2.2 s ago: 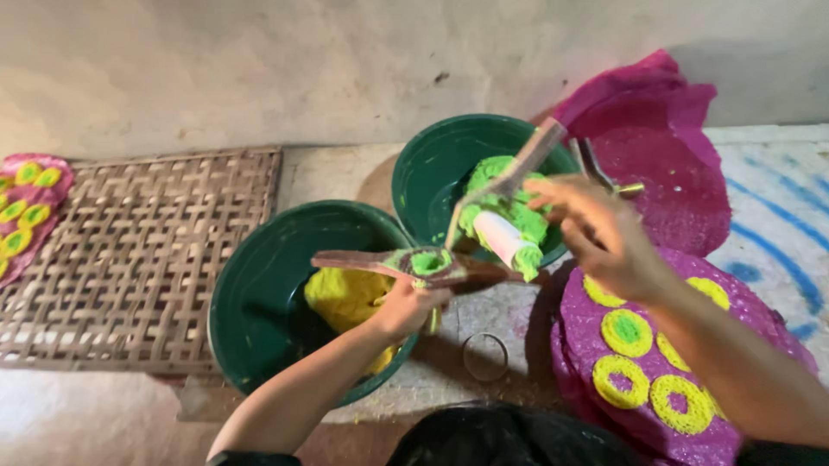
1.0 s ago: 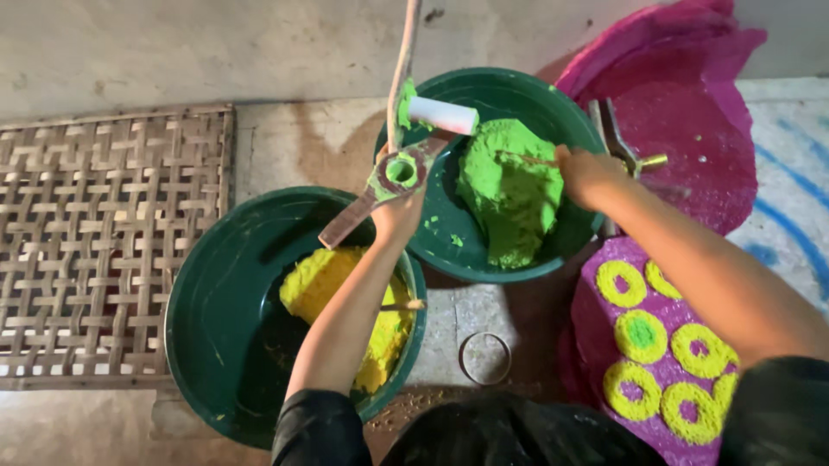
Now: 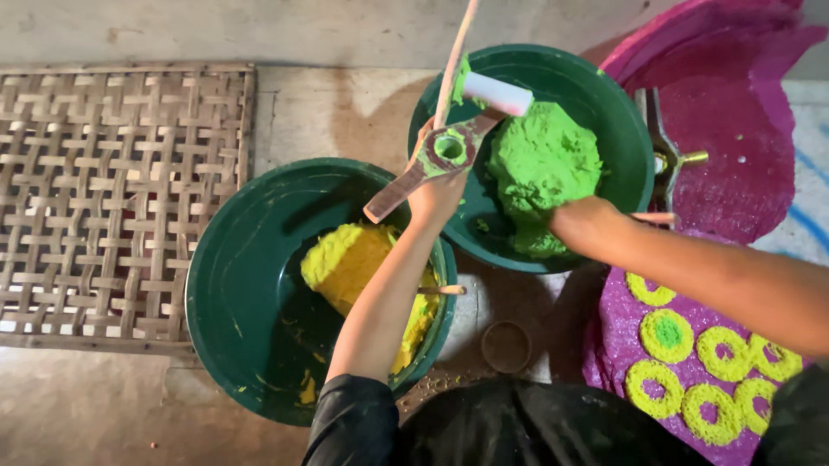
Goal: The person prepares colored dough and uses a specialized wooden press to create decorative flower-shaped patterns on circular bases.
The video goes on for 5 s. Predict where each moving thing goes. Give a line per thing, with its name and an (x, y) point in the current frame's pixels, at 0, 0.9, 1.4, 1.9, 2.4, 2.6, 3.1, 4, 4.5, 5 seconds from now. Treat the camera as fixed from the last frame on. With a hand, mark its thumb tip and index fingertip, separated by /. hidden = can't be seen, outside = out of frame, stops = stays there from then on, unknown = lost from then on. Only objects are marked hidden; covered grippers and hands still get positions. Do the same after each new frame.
wooden press with brass barrel (green dough): (448, 140) (452, 139) (451, 140) (525, 157) (500, 162) (488, 134) (495, 134) (489, 172) (514, 181) (517, 181)
long wooden spatula: (644, 217) (642, 179) (691, 218) (657, 185) (782, 179) (583, 165) (570, 195) outside (712, 200) (693, 218)
left hand: (470, 149)/(443, 113) (472, 152)/(445, 117) (469, 151)/(441, 116) (538, 179)/(538, 131) (499, 199)/(490, 178) (503, 167)/(482, 126) (513, 166)/(489, 97) (506, 198)/(487, 155) (534, 224)/(532, 183) (519, 215)/(526, 170)
right hand: (571, 231)/(572, 233) (564, 196)/(540, 189) (602, 240)/(577, 241) (669, 197)/(639, 185) (638, 193)/(607, 185) (607, 213)/(591, 171) (573, 218)/(569, 187) (663, 223)/(641, 203) (570, 225)/(572, 220) (561, 221)/(560, 215)

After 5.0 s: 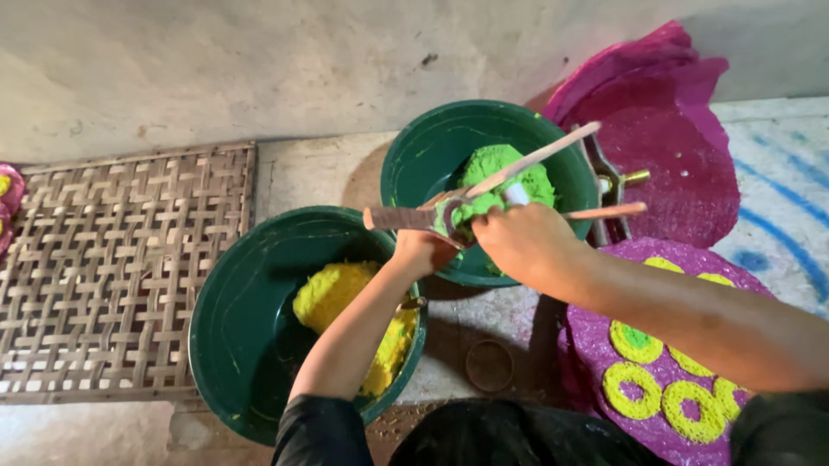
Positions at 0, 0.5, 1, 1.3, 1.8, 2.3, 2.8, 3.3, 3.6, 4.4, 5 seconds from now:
wooden press with brass barrel (green dough): (464, 207) (428, 163) (406, 132) (465, 159) (591, 365) (679, 364) (705, 386) (667, 378) (689, 385) (739, 398) (718, 349)
long wooden spatula: (589, 214) (479, 230) (494, 216) (558, 233) stops
left hand: (470, 235)/(470, 197) (438, 182)/(416, 132) (419, 163)/(399, 133) (457, 203)/(467, 189) (591, 386)/(593, 353) (651, 407)/(672, 352) (602, 305)/(626, 290) (565, 297)/(582, 301) (603, 299)/(624, 302) (645, 290)/(668, 306) (636, 253)/(653, 266)
right hand: (494, 231)/(493, 227) (492, 243)/(480, 218) (509, 237)/(500, 216) (558, 161)/(584, 105) (664, 417)/(706, 409) (775, 429)/(715, 358) (777, 426)/(740, 448) (730, 412)/(726, 464) (767, 436)/outside (804, 449)/outside (779, 392)/(768, 427)

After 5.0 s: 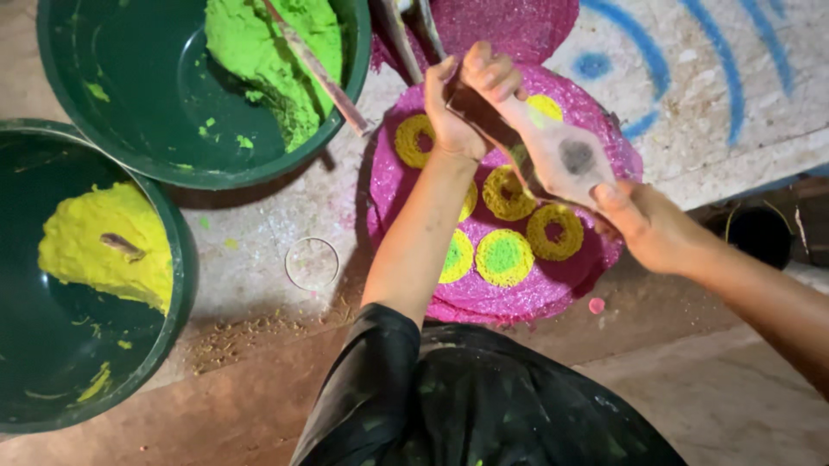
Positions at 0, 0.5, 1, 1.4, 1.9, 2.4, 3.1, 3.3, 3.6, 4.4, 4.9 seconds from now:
wooden press with brass barrel (green dough): (551, 158) (582, 144) (643, 185) (647, 181) (637, 143) (630, 115) (598, 86) (578, 77) (623, 58) (541, 62) (525, 64)
left hand: (451, 58)/(472, 72) (426, 15)/(510, 31) (564, 83)/(591, 99) (579, 71)/(607, 92) (574, 30)/(595, 49) outside/(594, 19) outside outside (303, 57)/(315, 55) outside outside/(448, 0)
right hand: (607, 188)/(601, 220) (639, 172)/(599, 193) (689, 222)/(670, 261) (692, 219)/(675, 254) (678, 178)/(658, 201) (673, 148)/(647, 179) (642, 111)/(632, 121) (623, 118)/(603, 145) (675, 106)/(641, 142) (591, 68)/(588, 111) (571, 75)/(563, 83)

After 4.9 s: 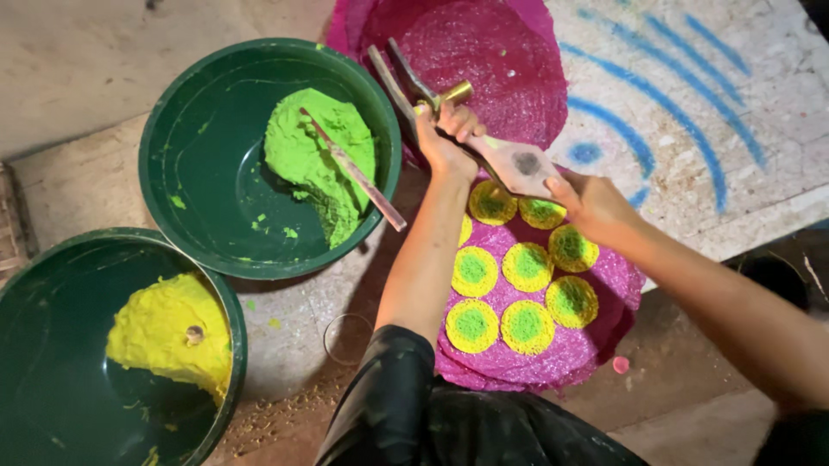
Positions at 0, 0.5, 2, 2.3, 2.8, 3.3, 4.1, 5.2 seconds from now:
wooden press with brass barrel (green dough): (516, 166) (474, 182) (494, 86) (509, 72) stops
pink round sheet with dough flowers: (525, 268) (525, 268) (525, 268) (525, 268) (508, 285) (530, 275) (740, 255) (778, 1)
left hand: (426, 103)/(445, 121) (379, 118)/(396, 132) (405, 293)/(396, 269) (403, 284)/(397, 259) (406, 278)/(407, 255) (423, 266)/(422, 241) (646, 244)/(648, 206) outside
right hand: (553, 180)/(551, 182) (514, 191)/(515, 206) (513, 124)/(511, 109) (618, 183)/(617, 175) (598, 261)/(608, 254) (618, 246)/(621, 241) outside outside

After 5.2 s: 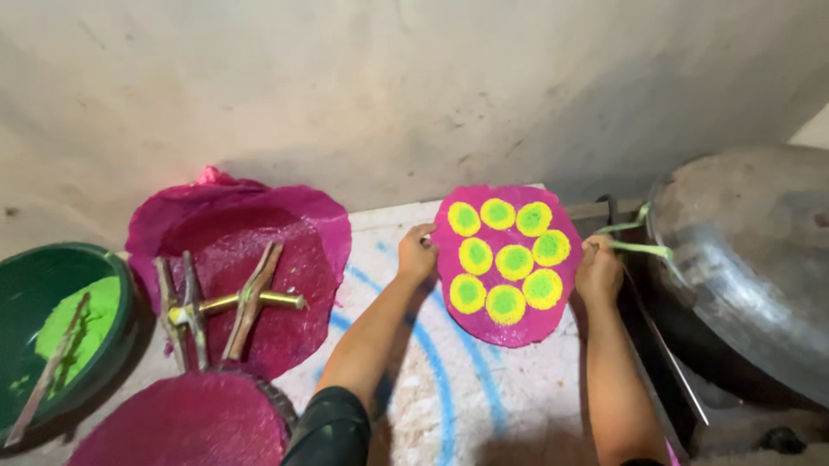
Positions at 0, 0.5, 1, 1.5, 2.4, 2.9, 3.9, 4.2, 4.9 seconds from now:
wooden press with brass barrel (yellow dough): (183, 315) (183, 315) (183, 315) (183, 315) (212, 270) (139, 403) (381, 448) (367, 462) outside
pink round sheet with dough flowers: (506, 263) (479, 247) stops
round tray stacked with pink sheets: (184, 425) (184, 425) outside outside outside outside outside outside outside
left hand: (435, 246)/(435, 226) (422, 246)/(415, 230) (265, 447)/(248, 425) outside outside outside outside outside outside
right hand: (585, 240)/(587, 238) (579, 232)/(589, 224) (449, 371)/(443, 367) (342, 465)/(333, 430) (203, 296)/(238, 275) outside/(190, 440) outside outside outside

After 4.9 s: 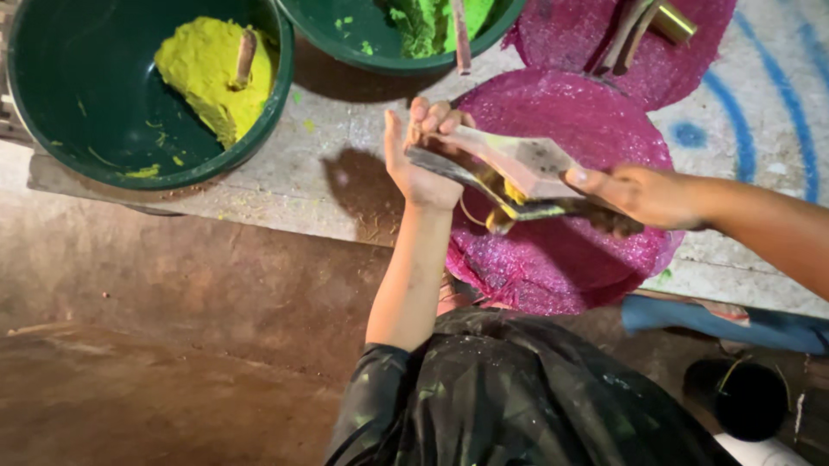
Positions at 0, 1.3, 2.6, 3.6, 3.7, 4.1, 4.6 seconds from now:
wooden press with brass barrel (yellow dough): (521, 175) (498, 187) (768, 276) (571, 233) (521, 219) (370, 186) (208, 245)
left hand: (382, 114)/(416, 121) (385, 143)/(411, 145) (750, 338)/outside (559, 313)/(545, 299) (501, 297)/(478, 287) (334, 261)/(315, 237) (247, 260)/(287, 206)
right hand: (573, 180)/(596, 230) (547, 188)/(577, 217) (730, 286)/(695, 353) (588, 262)/(545, 322) (548, 253)/(509, 313) (455, 221)/(399, 288) (325, 232)/(320, 183)

